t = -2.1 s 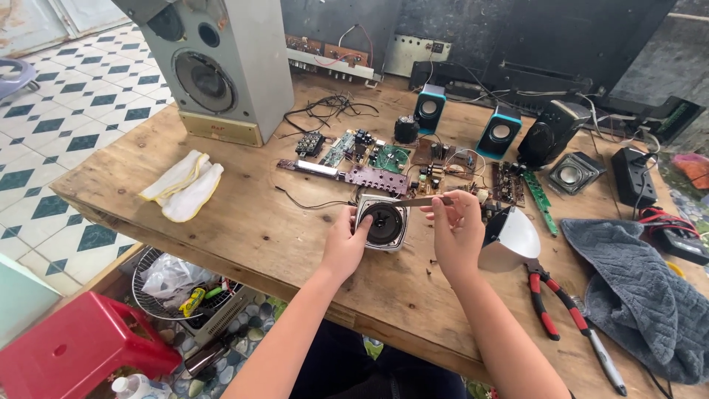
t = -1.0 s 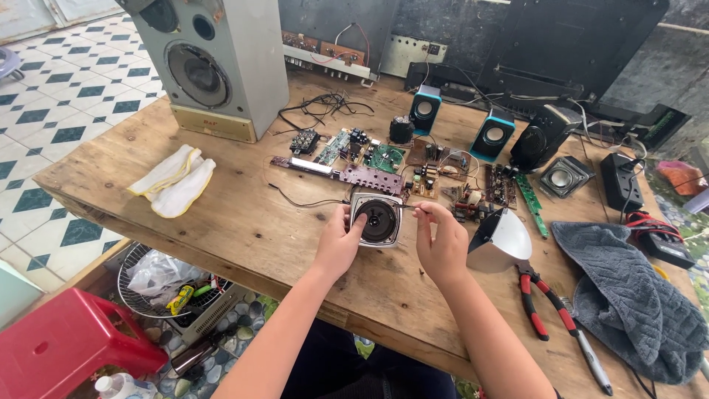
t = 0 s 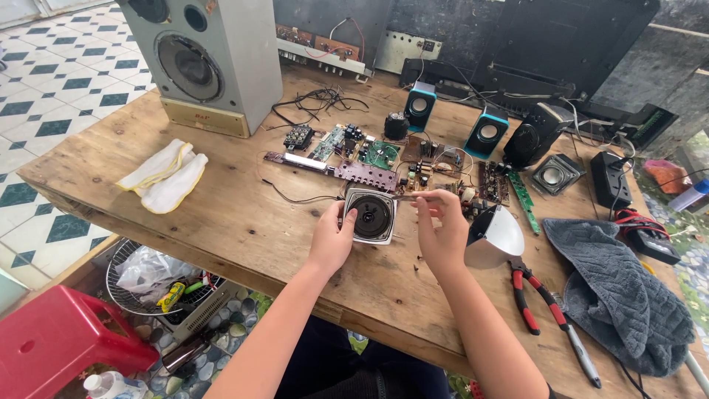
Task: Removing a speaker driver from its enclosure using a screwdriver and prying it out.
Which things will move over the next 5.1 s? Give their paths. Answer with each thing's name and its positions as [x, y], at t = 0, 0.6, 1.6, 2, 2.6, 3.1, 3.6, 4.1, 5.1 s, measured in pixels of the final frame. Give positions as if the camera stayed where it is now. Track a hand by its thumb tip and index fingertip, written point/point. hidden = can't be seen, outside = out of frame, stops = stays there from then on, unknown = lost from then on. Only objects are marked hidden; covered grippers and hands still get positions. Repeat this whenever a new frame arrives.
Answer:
small square silver speaker: [369, 215] [365, 216] [371, 217] [377, 220] [368, 213] [346, 203] [347, 206] [357, 212] [309, 212]
flat metal knife blade: [408, 197] [410, 209] hidden hidden hidden [389, 229] stops
left hand: [354, 209]/[353, 205] [347, 210]/[351, 211] [351, 211]/[355, 214] [359, 214]/[361, 216] [353, 210]/[351, 214] [328, 204]/[331, 206] [331, 205]/[330, 204] [341, 208]/[342, 204] [293, 206]/[283, 192]
right hand: [421, 200]/[426, 195] [427, 206]/[427, 198] [387, 222]/[387, 205] [393, 217]/[395, 207] [396, 210]/[394, 198] [382, 238]/[381, 231] [429, 205]/[428, 201] [435, 206]/[432, 196] [434, 206]/[435, 195]

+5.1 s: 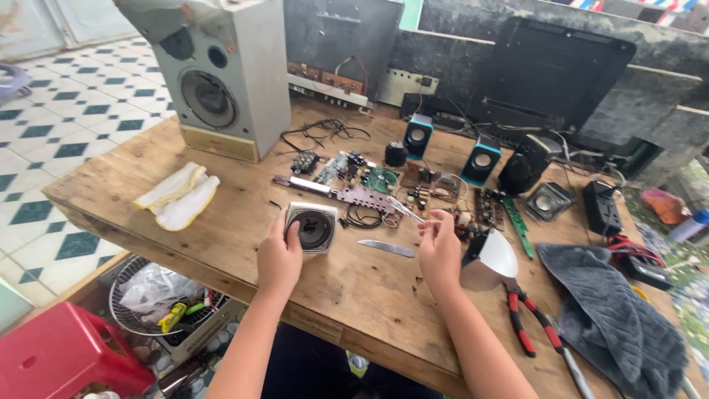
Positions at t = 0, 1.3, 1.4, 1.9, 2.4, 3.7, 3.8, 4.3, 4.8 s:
small square silver speaker: [311, 228] [293, 228] [293, 229] [294, 229] [291, 230] [293, 228] [293, 228] [296, 229] [299, 232]
small clear-handled screwdriver: [407, 211] [395, 215] stops
left hand: [297, 222]/[288, 209] [271, 216]/[270, 210] [271, 216]/[271, 210] [301, 237]/[283, 205] [306, 241]/[274, 214] [298, 242]/[276, 205] [307, 241]/[276, 205] [309, 241]/[279, 206] [310, 246]/[289, 210]
right hand: [429, 225]/[430, 215] [422, 228]/[422, 216] [422, 228]/[421, 217] [420, 227]/[420, 216] stops

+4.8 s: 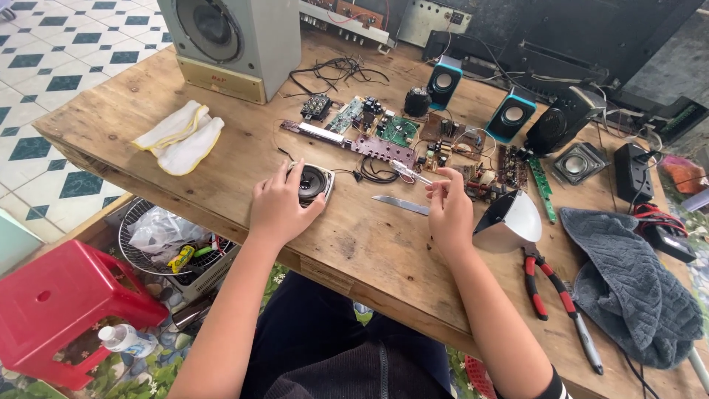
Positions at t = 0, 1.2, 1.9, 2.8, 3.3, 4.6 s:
flat metal knife blade: [401, 204] [401, 204] [426, 212] [430, 184] [419, 165] [383, 178]
small clear-handled screwdriver: [411, 173] [432, 184] [445, 182] [450, 176] [452, 175] [471, 161]
left hand: [323, 201]/[301, 161] [404, 217]/[409, 200] [419, 219]/[405, 213] [409, 188]/[416, 188] [418, 163]/[421, 180] [403, 137]/[375, 154]
right hand: [438, 186]/[438, 174] [452, 181]/[452, 168] [454, 179]/[456, 166] [459, 175]/[463, 160] [452, 175]/[456, 158] [473, 170]/[456, 174]

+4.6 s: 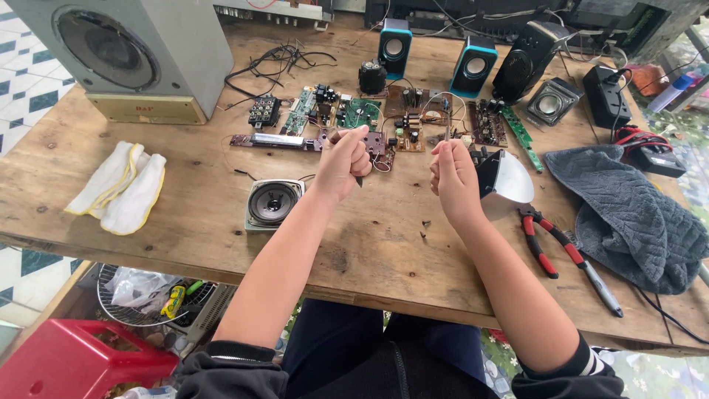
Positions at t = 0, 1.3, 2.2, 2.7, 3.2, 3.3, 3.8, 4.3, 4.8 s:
flat metal knife blade: [358, 177] [360, 176] [360, 171] [361, 172] [360, 170] [360, 168] [357, 169] stops
small clear-handled screwdriver: [448, 135] [379, 183] [383, 180] [383, 179] [383, 178] [383, 178] [387, 183] [389, 186] [391, 187]
left hand: [368, 128]/[341, 154] [360, 125]/[340, 149] [363, 126]/[346, 152] [362, 123]/[355, 146] [356, 121]/[350, 148] [354, 121]/[349, 146] [352, 119]/[350, 142] [343, 117]/[352, 139] [349, 122]/[354, 146]
right hand: [452, 145]/[434, 153] [391, 186]/[398, 187] [394, 186]/[401, 186] [395, 186]/[404, 185] [394, 186]/[404, 184] [394, 186]/[404, 183] [390, 186]/[398, 180] [387, 190]/[391, 186] [388, 187]/[395, 189]

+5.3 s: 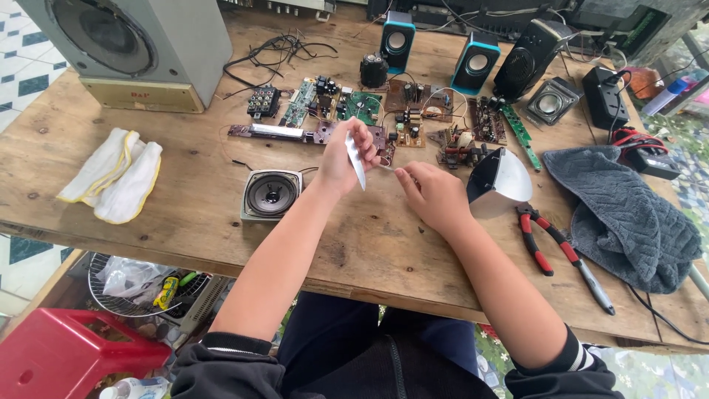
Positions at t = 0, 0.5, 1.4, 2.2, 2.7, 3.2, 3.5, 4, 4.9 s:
flat metal knife blade: [356, 161] [369, 197] [385, 186] [433, 136] [427, 134] [432, 127] [434, 129] [410, 115] [404, 138]
left hand: [356, 118]/[363, 136] [391, 147]/[399, 142] [384, 132]/[392, 137] [438, 180]/[446, 164] [433, 172]/[437, 165] [435, 167]/[440, 165] [445, 169]/[449, 165] [402, 171]/[400, 176] [395, 185]/[395, 173]
right hand: [397, 171]/[402, 177] [400, 178]/[407, 179] [396, 184]/[392, 178] [422, 167]/[421, 145] [419, 170]/[421, 142] [421, 164]/[427, 135] [430, 157]/[432, 131] [392, 143]/[391, 120] [385, 178]/[384, 135]

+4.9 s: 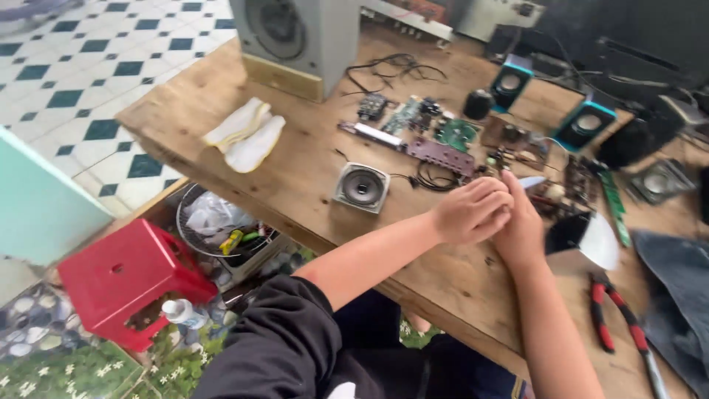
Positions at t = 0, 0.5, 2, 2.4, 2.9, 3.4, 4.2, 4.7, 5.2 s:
flat metal knife blade: [528, 183] [536, 204] hidden [510, 211] [511, 199] [511, 195] [503, 199] stops
left hand: [511, 219]/[514, 209] [510, 225]/[514, 207] [530, 248]/[535, 231] [505, 209]/[510, 210] [500, 188]/[501, 196] [501, 210]/[503, 198] [498, 187]/[498, 182] [495, 187]/[495, 183] [495, 195]/[498, 189]
right hand: [494, 213]/[511, 175] [508, 229]/[532, 190] [508, 252]/[526, 214] [520, 200]/[518, 181] [516, 202]/[517, 186] [512, 205]/[510, 199] [507, 214]/[504, 203] [514, 212]/[511, 205] [512, 209]/[509, 203]

